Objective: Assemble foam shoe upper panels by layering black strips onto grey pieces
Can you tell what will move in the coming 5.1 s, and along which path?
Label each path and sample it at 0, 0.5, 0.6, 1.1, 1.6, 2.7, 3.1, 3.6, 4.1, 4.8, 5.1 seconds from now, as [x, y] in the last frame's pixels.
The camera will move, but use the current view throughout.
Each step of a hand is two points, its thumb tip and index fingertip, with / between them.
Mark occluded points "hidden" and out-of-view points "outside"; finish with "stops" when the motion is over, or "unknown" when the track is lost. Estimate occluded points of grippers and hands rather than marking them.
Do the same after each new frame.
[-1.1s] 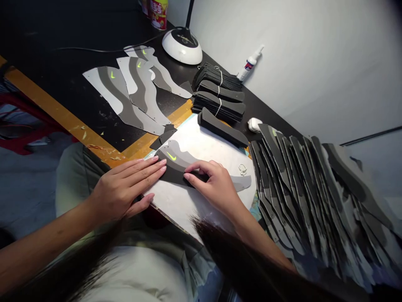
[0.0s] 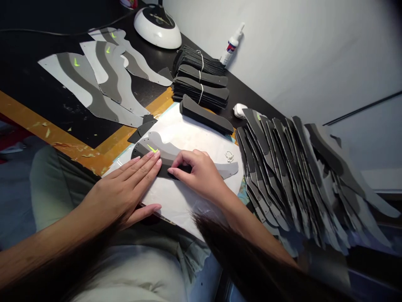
grey wavy shoe panel with neon logo: [180, 156] [180, 156] [180, 156] [181, 156] [181, 155] [184, 157] [183, 157] [184, 156] [186, 160] [188, 162] [188, 163]
black foam strip: [170, 170] [172, 171] [173, 171] [175, 172] [177, 171] [181, 173] [176, 172] [173, 170] [177, 178] [178, 181] [178, 181]
left hand: [161, 204]/[167, 162] [161, 206]/[165, 162] [160, 207]/[165, 163] [176, 213]/[181, 163] [174, 210]/[181, 162] [175, 208]/[186, 167] [145, 173]/[160, 153] [128, 155]/[144, 149] [154, 190]/[153, 174] [164, 180]/[147, 182] [162, 174]/[144, 182]
right hand: [169, 170]/[173, 171] [179, 170]/[183, 171] [179, 169]/[183, 171] [180, 170]/[185, 170] [189, 170]/[185, 172] [191, 187]/[187, 171] [183, 192]/[188, 170] [176, 179]/[174, 161] [193, 182]/[179, 174] [186, 174]/[172, 176] [176, 176]/[172, 174]

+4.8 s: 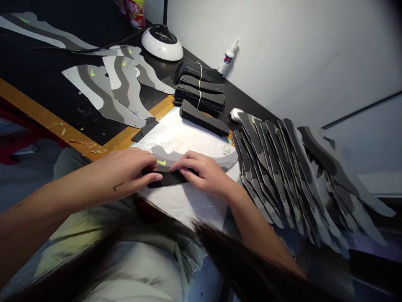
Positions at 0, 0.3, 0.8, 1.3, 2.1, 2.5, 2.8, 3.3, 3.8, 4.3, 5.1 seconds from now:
black foam strip: [176, 177] [175, 177] [178, 176] [174, 178] [173, 177] [172, 178] [172, 179] [171, 177] [171, 179] [171, 180] [168, 178]
left hand: [162, 175]/[147, 177] [161, 169]/[144, 177] [169, 164]/[153, 177] [166, 174]/[157, 173] [168, 170]/[158, 175] [166, 174]/[154, 177] [164, 176]/[155, 176] [165, 175]/[154, 169] [163, 175]/[155, 170] [162, 174]/[154, 169] [157, 174]/[155, 170]
right hand: [183, 170]/[170, 172] [174, 172]/[170, 171] [170, 173]/[166, 170] [173, 175]/[167, 173] [172, 173]/[167, 172] [172, 179]/[167, 174] [173, 182]/[168, 175] [174, 181]/[167, 171] [174, 182]/[170, 183] [174, 182]/[169, 184] [177, 182]/[151, 189]

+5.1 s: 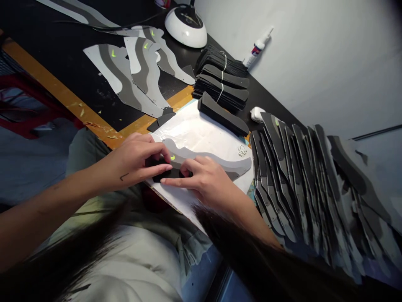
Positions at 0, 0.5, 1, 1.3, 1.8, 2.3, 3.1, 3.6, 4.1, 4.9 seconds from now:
grey wavy shoe panel with neon logo: [197, 161] [195, 163] [193, 162] [192, 159] [189, 160] [191, 162] [294, 149] [345, 196] [278, 115] [255, 108]
left hand: [170, 167]/[168, 163] [162, 163]/[166, 150] [130, 156]/[142, 158] [145, 189]/[159, 175] [147, 191]/[151, 159] [140, 182]/[156, 167] [282, 107]/[281, 30] unknown
right hand: [188, 178]/[162, 182] [186, 182]/[155, 182] [186, 180]/[158, 181] [186, 179]/[164, 179] [184, 179]/[169, 174] [169, 189]/[166, 171] unknown

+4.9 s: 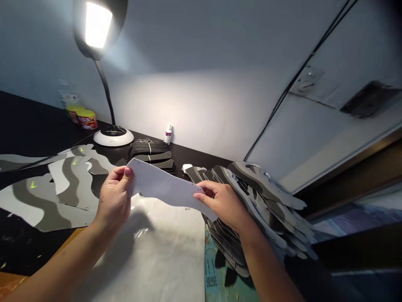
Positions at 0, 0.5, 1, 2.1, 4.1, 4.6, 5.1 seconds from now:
grey wavy shoe panel with neon logo: [168, 188] [163, 209] [246, 184] hidden hidden hidden hidden
grey wavy shoe panel with neon logo and white edge: [19, 162] [19, 162] [19, 162] outside [123, 175] [142, 237] [134, 238]
left hand: [136, 165]/[130, 172] [142, 179]/[129, 203] [93, 205]/[105, 223] [71, 167]/[66, 165] [145, 136]/[151, 137] [186, 218]/[190, 227] [151, 192]/[152, 181]
right hand: [194, 193]/[192, 194] [191, 218]/[186, 211] [259, 208]/[246, 185] [169, 244]/[157, 242] [171, 235]/[166, 225] [197, 219]/[193, 202] [156, 260]/[159, 222]

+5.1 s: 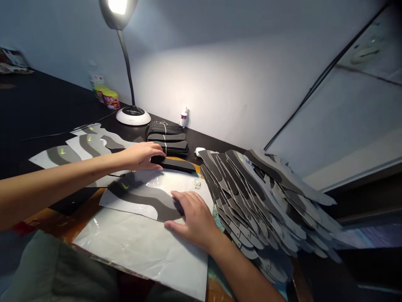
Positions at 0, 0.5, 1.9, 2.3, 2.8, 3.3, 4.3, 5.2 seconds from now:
grey wavy shoe panel with neon logo and white edge: [146, 201] [149, 209] [149, 209] [149, 209] [149, 209] [149, 209] [157, 187] [149, 185]
black foam strip: [175, 163] [175, 163] [171, 161] [170, 162] [170, 160] [170, 160] [160, 165] [144, 198]
left hand: [164, 167]/[165, 158] [165, 168]/[166, 160] [161, 166]/[164, 159] [160, 167]/[164, 159] [160, 165]/[164, 158] [159, 162]/[165, 158] [143, 165]/[157, 160] [132, 188]/[135, 190]
right hand: [164, 226]/[169, 194] [175, 223]/[172, 195] [187, 196]/[191, 184] [184, 198]/[192, 183] [185, 195]/[191, 179] [184, 203]/[185, 187] [197, 212]/[187, 191] [149, 200]/[148, 200]

